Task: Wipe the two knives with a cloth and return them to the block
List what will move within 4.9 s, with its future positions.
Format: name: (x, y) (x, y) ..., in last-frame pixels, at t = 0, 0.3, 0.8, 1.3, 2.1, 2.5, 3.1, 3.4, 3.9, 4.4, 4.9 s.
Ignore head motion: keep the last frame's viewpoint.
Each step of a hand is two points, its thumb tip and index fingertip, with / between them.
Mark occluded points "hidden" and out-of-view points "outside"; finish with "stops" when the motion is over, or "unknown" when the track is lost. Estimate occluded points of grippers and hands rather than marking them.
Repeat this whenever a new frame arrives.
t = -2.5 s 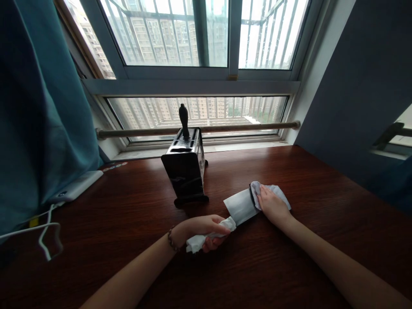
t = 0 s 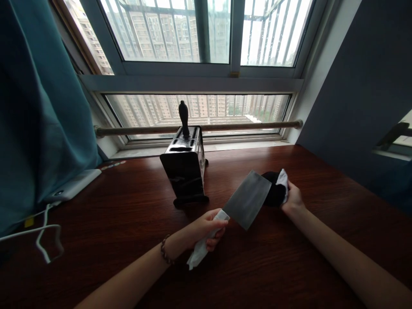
steel cleaver with tissue-wrapped handle: (236, 209) (237, 213) (227, 216) (237, 213) (236, 212) (237, 213) (236, 213) (224, 217) (237, 212) (237, 212) (227, 213)
white and black cloth: (270, 193) (269, 184) (244, 215) (260, 195) (255, 197) (260, 191) (260, 198) (242, 218) (265, 204) (272, 196) (247, 210)

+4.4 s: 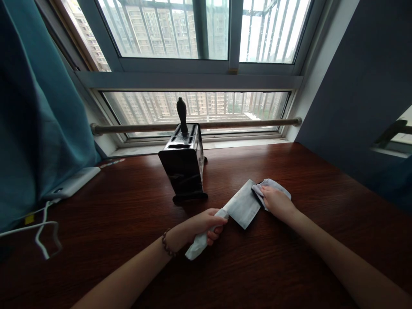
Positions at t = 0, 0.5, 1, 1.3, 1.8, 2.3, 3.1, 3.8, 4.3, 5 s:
steel cleaver with tissue-wrapped handle: (235, 208) (226, 209) (231, 210) (236, 208) (235, 208) (225, 210) (235, 208) (229, 212) (235, 208) (225, 213)
white and black cloth: (270, 192) (245, 205) (247, 195) (259, 185) (259, 188) (243, 210) (266, 189) (245, 199) (263, 184) (243, 202)
right hand: (263, 195)/(256, 189) (242, 228)/(231, 214) (253, 205)/(236, 197) (261, 193)/(247, 185) (261, 197)/(248, 191) (246, 227)/(234, 219) (268, 194)/(265, 197) (247, 212)/(234, 202) (263, 191)/(253, 184) (244, 219)/(232, 208)

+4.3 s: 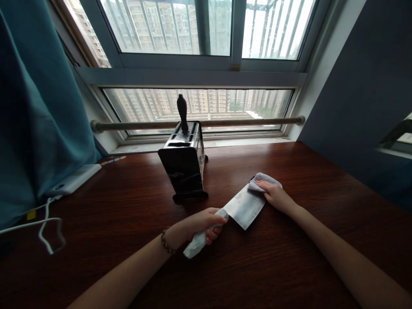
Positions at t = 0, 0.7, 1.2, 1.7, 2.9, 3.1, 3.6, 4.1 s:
steel cleaver with tissue-wrapped handle: (236, 208) (226, 213) (236, 209) stops
white and black cloth: (264, 184) (244, 202) (260, 185) (261, 185) (264, 190) (266, 190) (270, 184) (253, 199)
right hand: (265, 191)/(254, 183) (245, 219)/(232, 208) (258, 192)/(250, 183) (260, 193)/(251, 186) (266, 196)/(265, 195) (268, 194)/(267, 192) (269, 185)/(269, 186) (253, 208)/(248, 205)

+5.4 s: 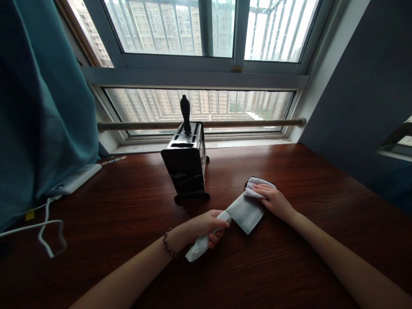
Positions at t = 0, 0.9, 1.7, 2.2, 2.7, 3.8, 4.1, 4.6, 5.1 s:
steel cleaver with tissue-wrapped handle: (238, 210) (237, 213) (233, 214) (240, 211) (236, 212) (239, 210) (239, 210) (227, 215) (238, 210)
white and black cloth: (258, 189) (253, 195) (249, 198) (270, 184) (252, 202) (273, 185) (276, 182) (246, 205) (259, 187)
right hand: (260, 197)/(251, 189) (256, 205)/(245, 197) (253, 211)/(240, 204) (269, 190)/(262, 184) (256, 206)/(248, 201) (270, 184)/(269, 184) (270, 181)/(271, 182) (243, 223)/(234, 213) (257, 196)/(251, 191)

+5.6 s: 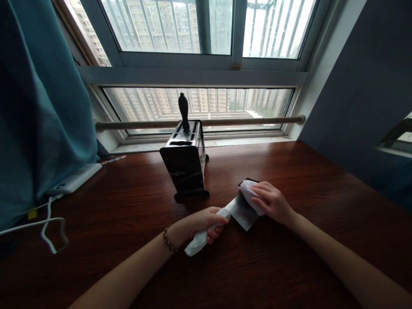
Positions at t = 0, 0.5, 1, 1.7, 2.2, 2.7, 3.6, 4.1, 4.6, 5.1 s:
white and black cloth: (252, 195) (249, 194) (249, 196) (263, 185) (248, 195) (248, 194) (258, 184) (251, 197) (271, 184) (263, 182)
right hand: (254, 200)/(248, 191) (249, 203)/(242, 193) (248, 211)/(238, 203) (257, 192)/(252, 186) (248, 211)/(237, 202) (247, 210)/(239, 199) (261, 190)/(259, 189) (246, 211)/(237, 200) (263, 188)/(259, 182) (268, 185)/(263, 181)

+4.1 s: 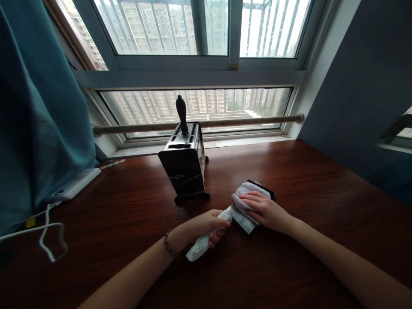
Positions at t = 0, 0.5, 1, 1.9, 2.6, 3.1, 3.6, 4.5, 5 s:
white and black cloth: (252, 198) (272, 184) (264, 183) (264, 189) (269, 183) (255, 196) (259, 191) (252, 194) (264, 185)
right hand: (248, 212)/(238, 202) (264, 188)/(260, 182) (269, 185)/(264, 181) (264, 193)/(259, 191) (268, 184)/(265, 181) (249, 210)/(239, 202) (255, 199)/(247, 193) (249, 205)/(242, 196) (258, 192)/(254, 188)

